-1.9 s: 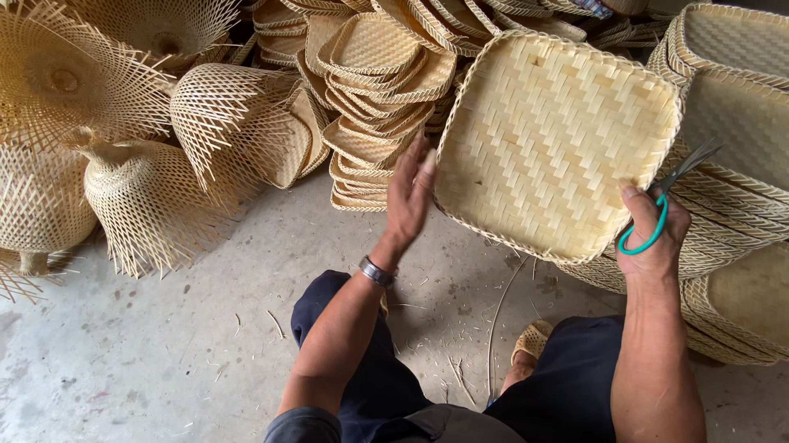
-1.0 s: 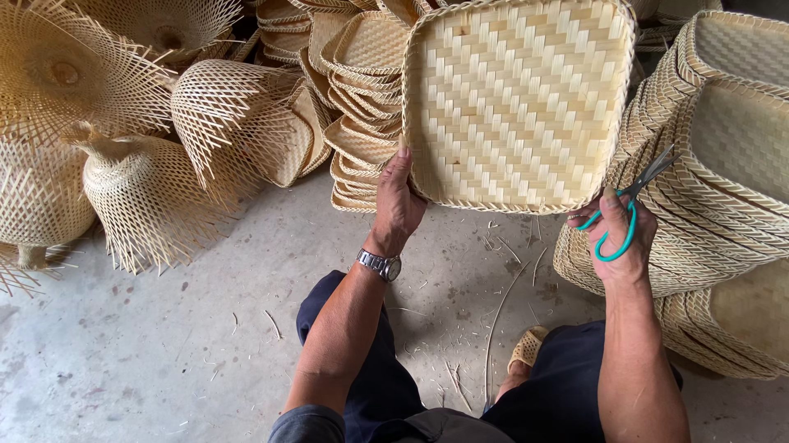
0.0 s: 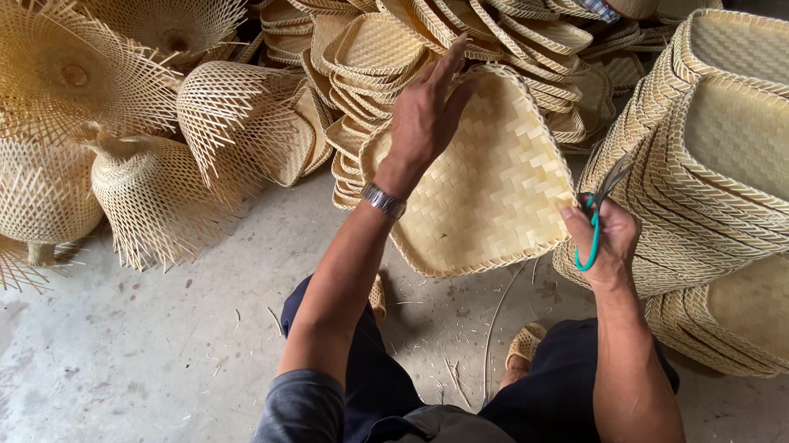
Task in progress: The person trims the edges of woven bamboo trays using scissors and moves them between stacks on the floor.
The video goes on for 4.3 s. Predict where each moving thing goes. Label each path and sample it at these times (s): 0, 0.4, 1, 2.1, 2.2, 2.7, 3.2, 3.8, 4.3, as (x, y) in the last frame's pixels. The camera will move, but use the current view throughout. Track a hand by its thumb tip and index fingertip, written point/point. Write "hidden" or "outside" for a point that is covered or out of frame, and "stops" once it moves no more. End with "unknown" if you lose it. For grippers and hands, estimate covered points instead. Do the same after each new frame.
square woven bamboo tray: (475, 175) (478, 155) (487, 141) (542, 104) (548, 107) (595, 128) outside outside (774, 303)
teal-handled scissors: (597, 202) (612, 196) (609, 191) (666, 196) (661, 204) (703, 233) outside outside outside
left hand: (479, 88)/(465, 36) (406, 138)/(381, 105) (514, 214)/(517, 187) (431, 173)/(443, 161) (437, 174)/(450, 162) (473, 195)/(484, 175) (452, 190)/(461, 179) (444, 211)/(445, 202) (420, 235)/(416, 227)
right hand: (567, 212)/(572, 213) (581, 204)/(585, 206) (579, 196)/(581, 204) (635, 186)/(634, 194) (629, 193)/(632, 200) (674, 220)/(676, 233) outside outside outside

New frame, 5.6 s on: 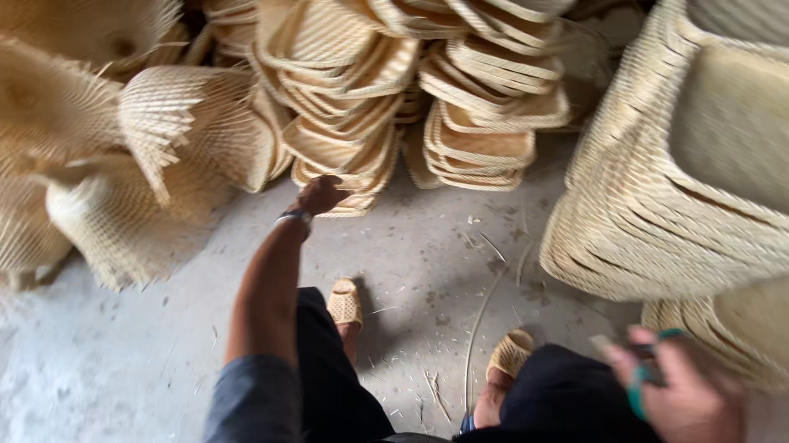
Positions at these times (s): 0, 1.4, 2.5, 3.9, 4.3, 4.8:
teal-handled scissors: (644, 363) (476, 298) (566, 201) (527, 216) (520, 219) (520, 219)
square woven bamboo tray: hidden (298, 145) (461, 133) (419, 199) (416, 203) (408, 211)
left hand: (356, 193)/(345, 179) (280, 151)/(259, 136) (334, 192)/(302, 149) (405, 220)/(405, 184) (407, 222)/(410, 190) (402, 188)/(392, 158)
right hand: (617, 350)/(646, 340) (482, 310)/(493, 302) (534, 197)/(538, 219) (497, 222)/(512, 240) (490, 227)/(508, 248) (494, 229)/(505, 245)

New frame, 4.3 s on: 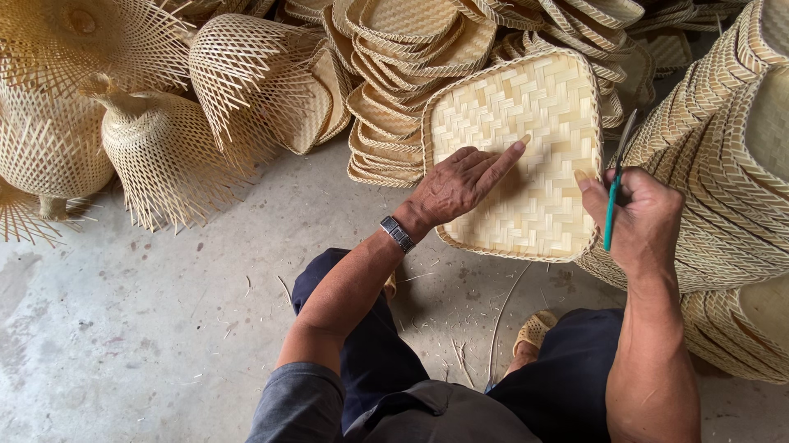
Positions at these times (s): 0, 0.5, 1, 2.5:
teal-handled scissors: (615, 176) (613, 177) (629, 176) (648, 182)
square woven bamboo tray: (513, 158) (503, 165) (515, 160) (526, 167)
left hand: (492, 178)/(517, 142) (483, 151)/(488, 118) (495, 182)/(516, 147) (507, 200)/(529, 159)
right hand: (584, 182)/(597, 202) (587, 185)/(593, 200) (598, 182)/(605, 202) (616, 185)/(623, 201)

